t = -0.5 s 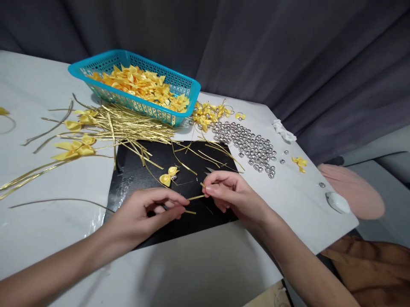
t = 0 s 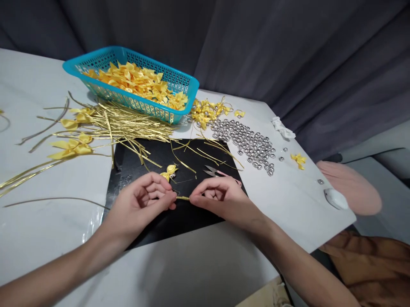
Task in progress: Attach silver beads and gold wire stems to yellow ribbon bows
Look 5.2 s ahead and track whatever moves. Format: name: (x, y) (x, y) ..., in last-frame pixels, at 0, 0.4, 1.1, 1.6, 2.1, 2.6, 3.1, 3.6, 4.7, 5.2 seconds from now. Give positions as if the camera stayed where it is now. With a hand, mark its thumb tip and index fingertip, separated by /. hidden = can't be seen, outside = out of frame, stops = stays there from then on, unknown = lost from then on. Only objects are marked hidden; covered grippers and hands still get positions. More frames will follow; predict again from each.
left hand: (182, 196)/(170, 191) (180, 205)/(171, 193) (181, 203)/(169, 191) (183, 203)/(173, 191) (186, 201)/(179, 192) (184, 200)/(181, 209) (186, 204)/(183, 207) (185, 208)/(186, 207) (186, 209)/(183, 209) (186, 204)/(183, 209)
right hand: (185, 204)/(191, 204) (186, 217)/(185, 210) (188, 217)/(192, 209) (183, 209)/(189, 206) (183, 207)/(186, 205) (186, 202)/(187, 200) (188, 198)/(186, 200) (190, 200)/(187, 203) (189, 203)/(186, 207) (188, 203)/(187, 205)

